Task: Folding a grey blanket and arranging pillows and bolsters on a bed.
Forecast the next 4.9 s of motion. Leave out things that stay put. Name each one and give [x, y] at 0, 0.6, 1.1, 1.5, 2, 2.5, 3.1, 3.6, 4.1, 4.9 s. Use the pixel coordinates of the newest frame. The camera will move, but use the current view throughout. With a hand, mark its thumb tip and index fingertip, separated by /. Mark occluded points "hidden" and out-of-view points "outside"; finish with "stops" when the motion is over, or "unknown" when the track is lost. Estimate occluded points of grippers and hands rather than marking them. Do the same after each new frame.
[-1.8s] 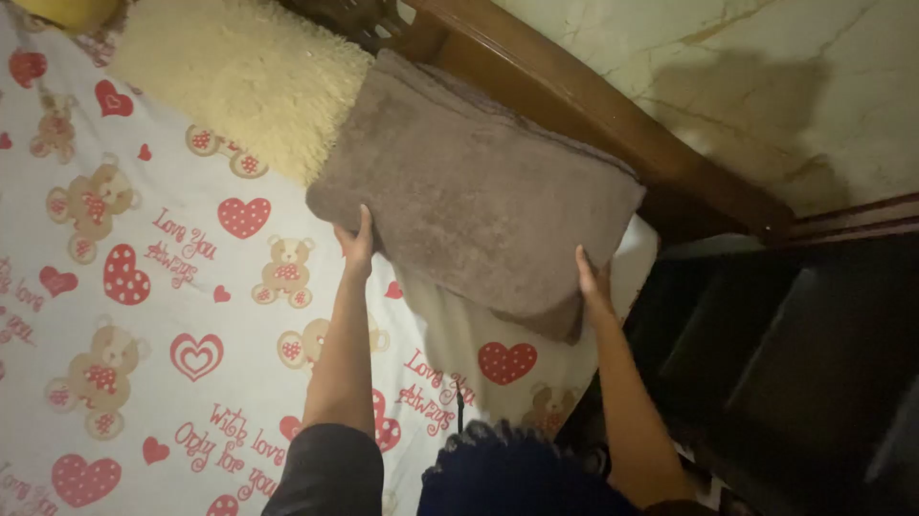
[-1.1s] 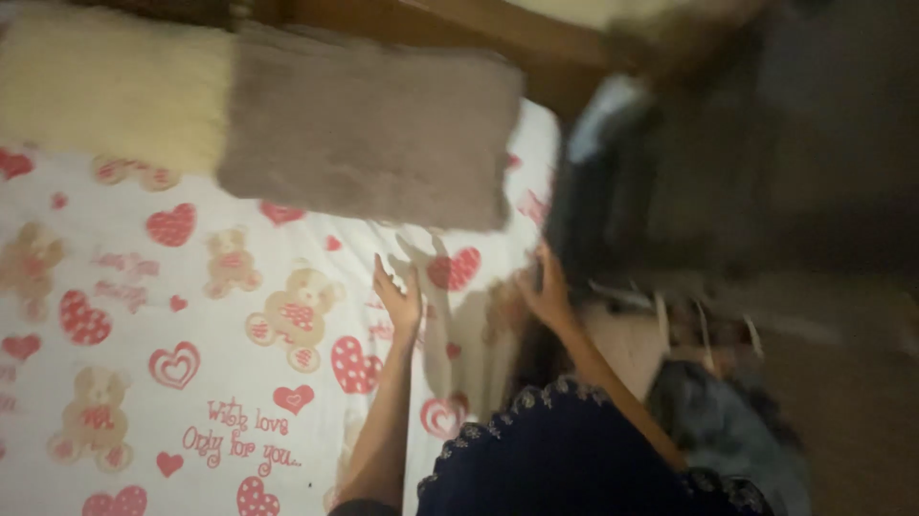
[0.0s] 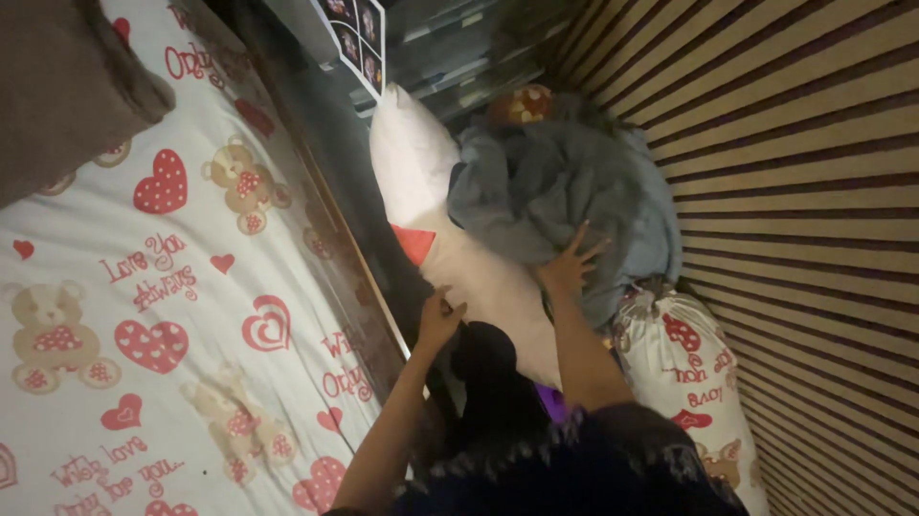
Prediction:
grey fleece blanket: [563, 204] [589, 294] outside outside [328, 445] [258, 482] outside outside outside outside
left hand: [467, 305]/[452, 284] [414, 388]/[409, 356] outside outside [362, 439]/[313, 432] [386, 415]/[314, 468] outside outside outside outside
right hand: [529, 258]/[587, 221] [632, 274]/[622, 243] [519, 481]/[508, 379] [350, 412]/[337, 330] [470, 306]/[393, 232] [306, 300]/[306, 280] [108, 473]/outside outside outside/[388, 501] outside

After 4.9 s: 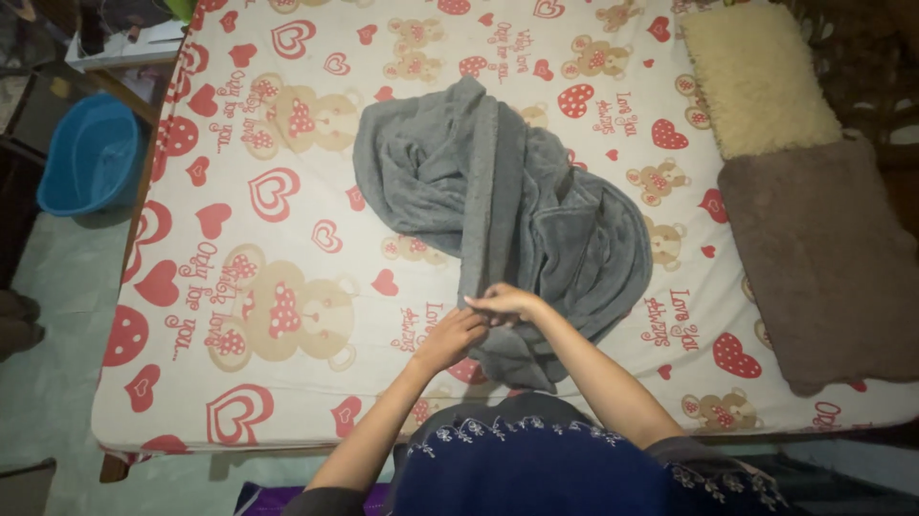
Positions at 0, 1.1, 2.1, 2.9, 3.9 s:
grey fleece blanket: [500, 215] [502, 206] [479, 209] [484, 227] [458, 177]
left hand: [477, 340]/[482, 334] [485, 269]/[482, 255] [358, 306]/[351, 305] [484, 332]/[473, 329] [287, 103]/[266, 95]
right hand: [467, 298]/[483, 309] [524, 232]/[543, 228] [514, 242]/[505, 235] [506, 324]/[500, 298] [584, 118]/[588, 70]

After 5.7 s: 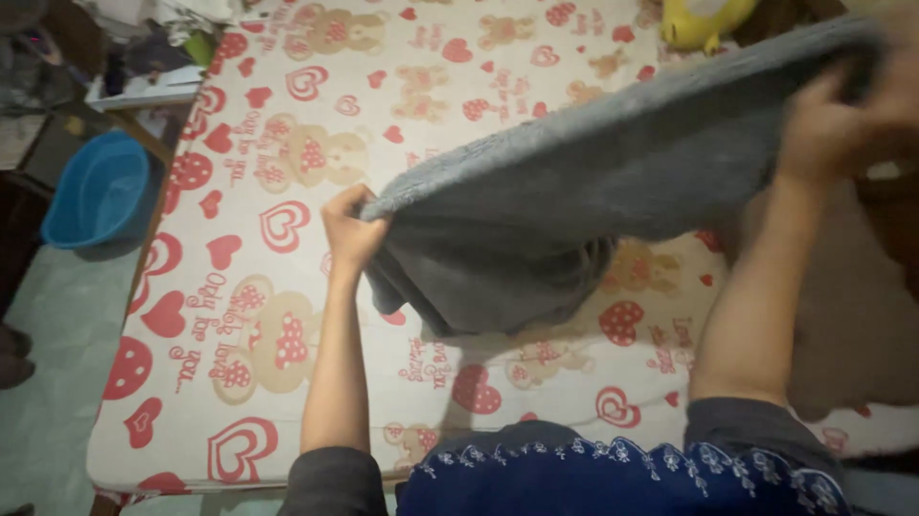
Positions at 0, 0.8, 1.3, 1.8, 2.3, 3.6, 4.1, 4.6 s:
grey fleece blanket: [553, 208] [552, 267] [518, 272] [538, 274] [524, 267] [523, 263] [526, 271] [540, 261]
left hand: [393, 210]/[377, 211] [508, 309]/[503, 289] [389, 275]/[379, 269] [451, 309]/[444, 289] [403, 243]/[414, 226] [498, 359]/[511, 352] [485, 306]/[481, 273] [445, 253]/[443, 242]

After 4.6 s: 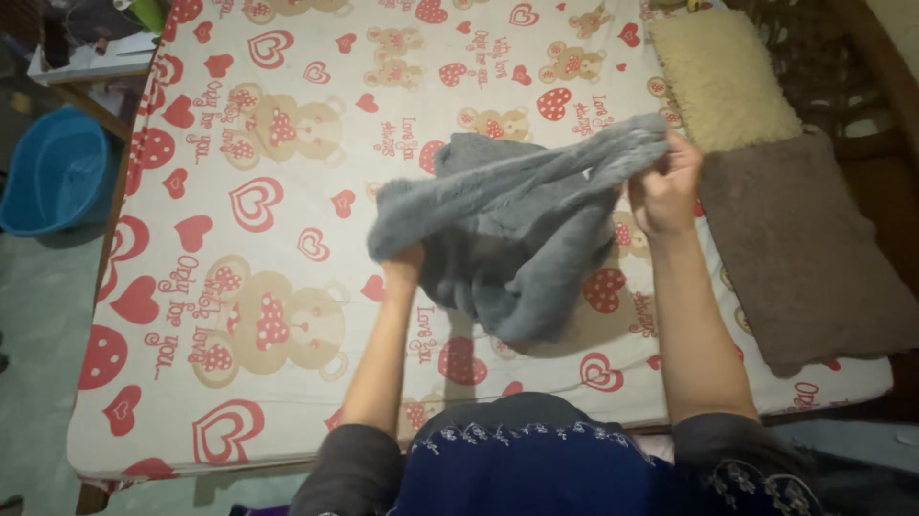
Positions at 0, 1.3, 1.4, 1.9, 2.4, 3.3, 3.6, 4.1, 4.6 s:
grey fleece blanket: [514, 222] [480, 189] [505, 197] [474, 235] [476, 228] [482, 235] [475, 248] [465, 254] [470, 262]
left hand: [419, 220]/[417, 208] [225, 213]/[212, 173] [270, 218]/[265, 194] [539, 244]/[515, 201] [491, 247]/[489, 231] [516, 295]/[520, 269] [450, 308]/[438, 291] [430, 274]/[395, 225] [457, 333]/[441, 323]
right hand: [627, 151]/[633, 137] [796, 34]/[819, 12] [769, 63]/[780, 45] [541, 229]/[535, 211] [510, 248]/[526, 231] [524, 287]/[533, 274] [540, 291]/[532, 279] [557, 216]/[545, 196] [506, 283]/[504, 267]

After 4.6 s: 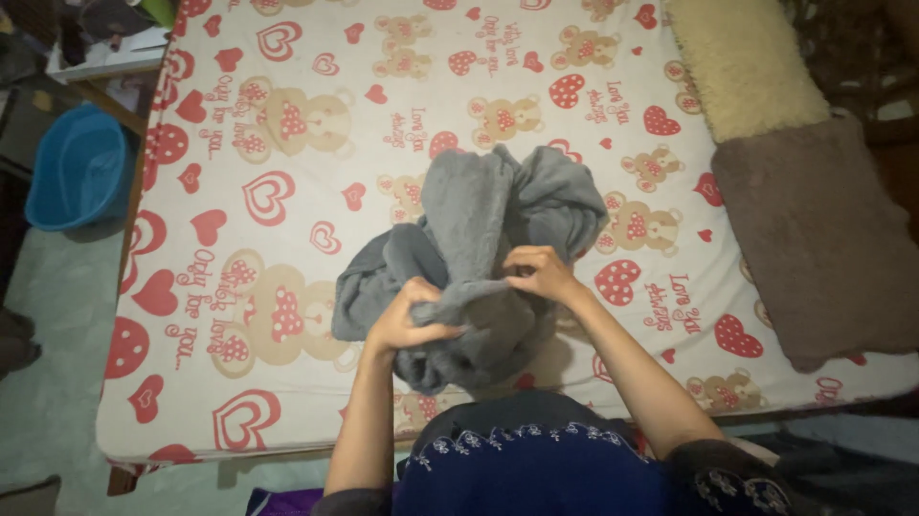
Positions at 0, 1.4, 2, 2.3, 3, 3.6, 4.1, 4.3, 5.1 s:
grey fleece blanket: [471, 258] [481, 255] [496, 266] [507, 269] [484, 265] [487, 270] [475, 265] [477, 263] [491, 268]
left hand: [456, 332]/[440, 321] [510, 282]/[502, 242] [416, 276]/[413, 260] [425, 286]/[421, 261] [438, 256]/[441, 257] [344, 210]/[365, 217] [371, 218]/[396, 256] [371, 221]/[397, 254] [288, 250]/[328, 285]
right hand: [509, 279]/[507, 263] [523, 254]/[523, 237] [632, 324]/[635, 310] [734, 300]/[746, 291] [512, 281]/[494, 233] [604, 284]/[603, 272] [546, 287]/[513, 286] [473, 298]/[446, 296] [464, 262]/[453, 252]

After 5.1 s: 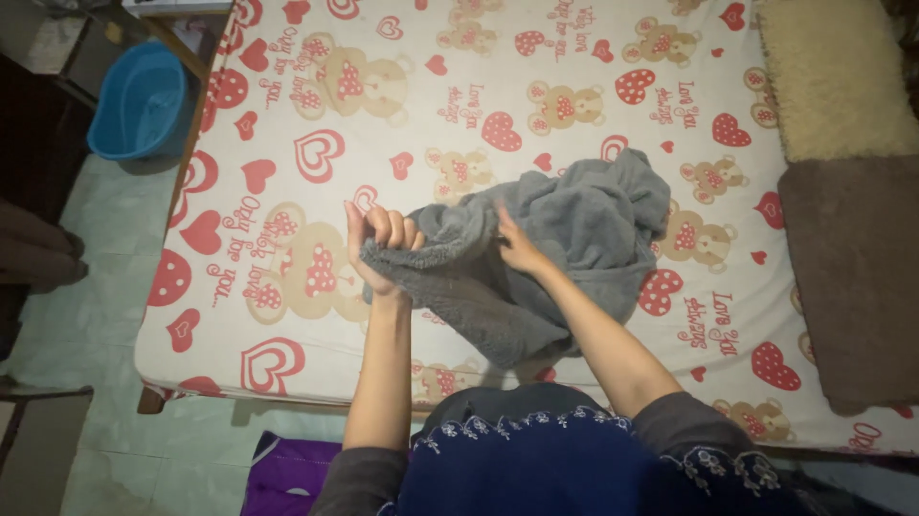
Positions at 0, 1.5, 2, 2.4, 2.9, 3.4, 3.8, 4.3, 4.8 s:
grey fleece blanket: [531, 255] [506, 279] [498, 277] [511, 276] [517, 302] [528, 290] [515, 270] [535, 177] [545, 211]
left hand: [342, 206]/[375, 246] [348, 362]/[340, 349] [371, 291]/[364, 286] [392, 356]/[385, 346] [357, 323]/[351, 323] [476, 312]/[470, 299] [472, 274]/[469, 272] [399, 151]/[406, 148] [456, 208]/[455, 207]
right hand: [500, 246]/[490, 235] [439, 276]/[431, 273] [498, 241]/[497, 235] [467, 264]/[451, 259] [507, 344]/[510, 340] [499, 339]/[492, 328] [500, 247]/[496, 236] [667, 131]/[671, 110] [593, 285]/[587, 283]

